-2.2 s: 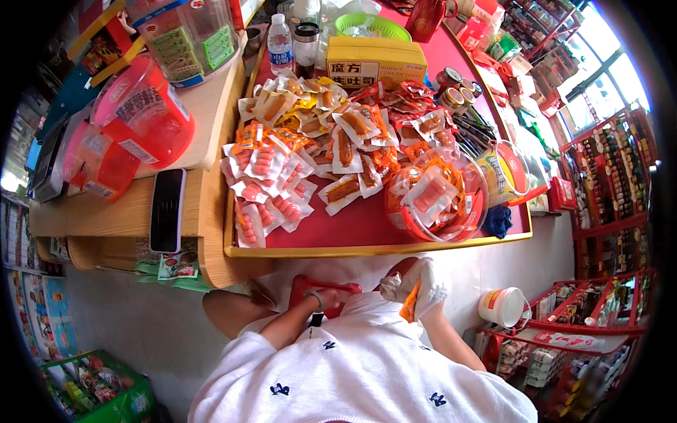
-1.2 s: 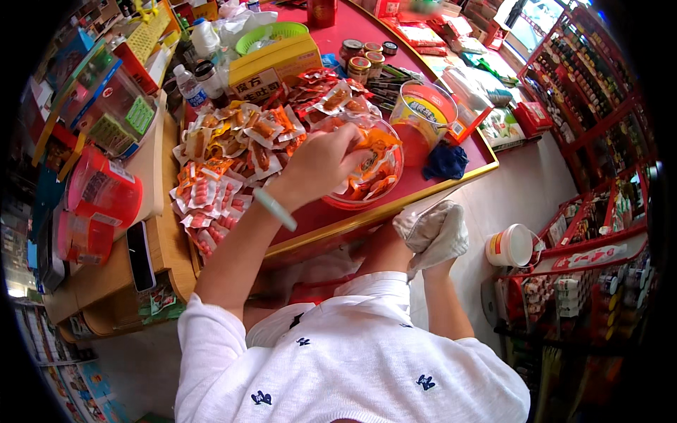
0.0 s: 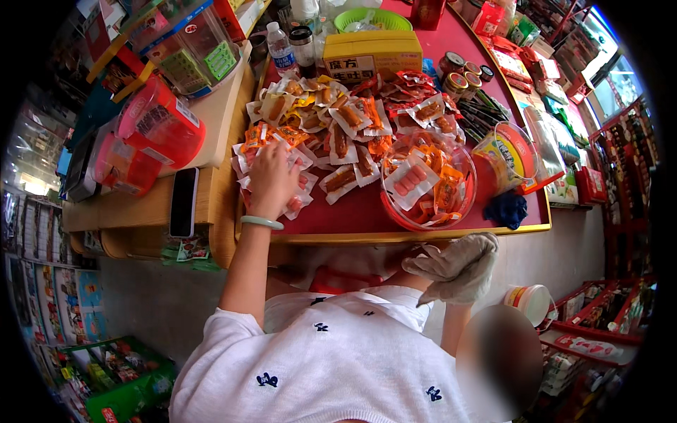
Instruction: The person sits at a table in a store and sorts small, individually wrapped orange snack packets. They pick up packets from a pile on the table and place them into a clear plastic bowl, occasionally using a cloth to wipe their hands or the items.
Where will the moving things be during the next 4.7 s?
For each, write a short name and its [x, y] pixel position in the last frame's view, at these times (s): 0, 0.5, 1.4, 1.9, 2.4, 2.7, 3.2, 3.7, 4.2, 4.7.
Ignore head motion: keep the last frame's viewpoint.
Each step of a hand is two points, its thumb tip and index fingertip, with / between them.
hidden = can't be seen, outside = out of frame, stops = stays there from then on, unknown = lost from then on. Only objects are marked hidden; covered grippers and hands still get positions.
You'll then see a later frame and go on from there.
grey-white wiping cloth: [457, 269] [389, 250] [361, 261] [374, 288] [410, 263] [463, 275] [467, 285] [452, 274] [417, 260] [453, 271]
orange and clear mini sausage packet: [281, 157] [291, 174] hidden hidden [425, 253] [452, 263] [429, 200] stops
orange and clear mini sausage packet: hidden hidden hidden hidden hidden hidden hidden [269, 139] [461, 235] [428, 281]
left hand: [298, 159]/[289, 140] [293, 183]/[291, 169] [337, 256]/[346, 249] [340, 279]/[346, 275] [385, 273]/[389, 271] [404, 258]/[414, 256] [404, 181]/[410, 165] [287, 133]/[290, 128] [400, 262]/[403, 256] [411, 277]/[413, 275]
right hand: [486, 253]/[475, 237] [359, 251]/[364, 239] [344, 258]/[349, 239] [363, 279]/[372, 270] [393, 252]/[408, 237] [472, 259]/[467, 252] [486, 279]/[484, 261] [456, 260]/[461, 240] [405, 232]/[425, 214] [441, 253]/[455, 240]

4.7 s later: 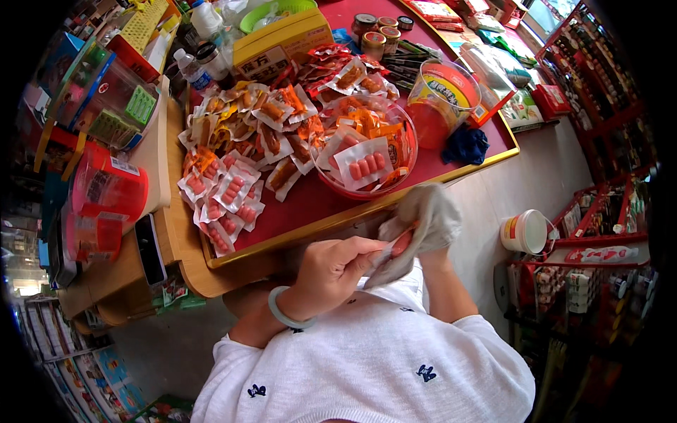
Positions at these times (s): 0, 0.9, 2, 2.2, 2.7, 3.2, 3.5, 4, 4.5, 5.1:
grey-white wiping cloth: [423, 227] [450, 232] [371, 232] [386, 222] [414, 233] [447, 231] [451, 225] [423, 232] [410, 238] [403, 242]
orange and clear mini sausage packet: [394, 247] [336, 140] stops
orange and clear mini sausage packet: hidden hidden [339, 244] [327, 210] [400, 200] [365, 120] stops
orange and clear mini sausage packet: hidden [190, 183] [190, 183] [190, 183] [190, 183] [190, 183] [190, 183] [195, 168] [192, 172] [191, 179]
left hand: [371, 250]/[373, 246] [282, 108]/[273, 96] [329, 245]/[341, 229] [311, 221]/[317, 200] [358, 191]/[373, 173] [350, 130]/[354, 109] [224, 148]/[214, 144] [212, 164]/[208, 163] [219, 164]/[208, 165] [212, 153]/[209, 166]
right hand: [404, 213]/[415, 195] [438, 219]/[444, 208] [344, 222]/[345, 199] [378, 188]/[374, 164] [381, 215]/[390, 202] [434, 236]/[440, 215] [425, 230]/[438, 200] [398, 246]/[418, 196] [386, 257]/[420, 189] [375, 258]/[405, 194]

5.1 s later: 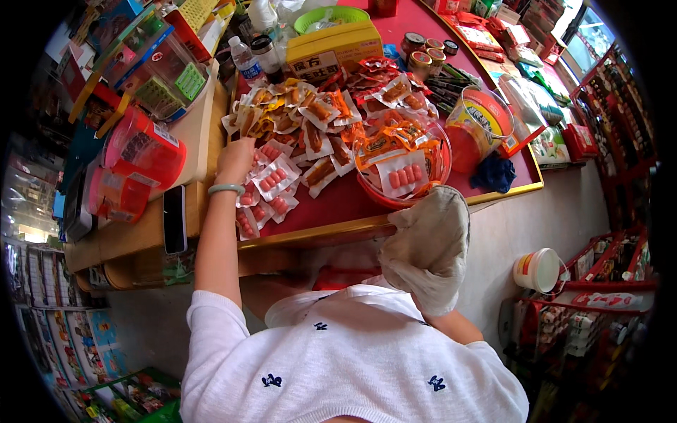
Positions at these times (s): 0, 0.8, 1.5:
grey-white wiping cloth: [428, 251] [409, 267] [462, 230]
orange and clear mini sausage packet: [243, 152] [389, 263] [413, 163]
left hand: [256, 139]/[251, 151] [383, 261]/[386, 259] [419, 171]/[405, 155]
right hand: [400, 262]/[437, 207] [389, 251]/[395, 238] [461, 205]/[474, 195]

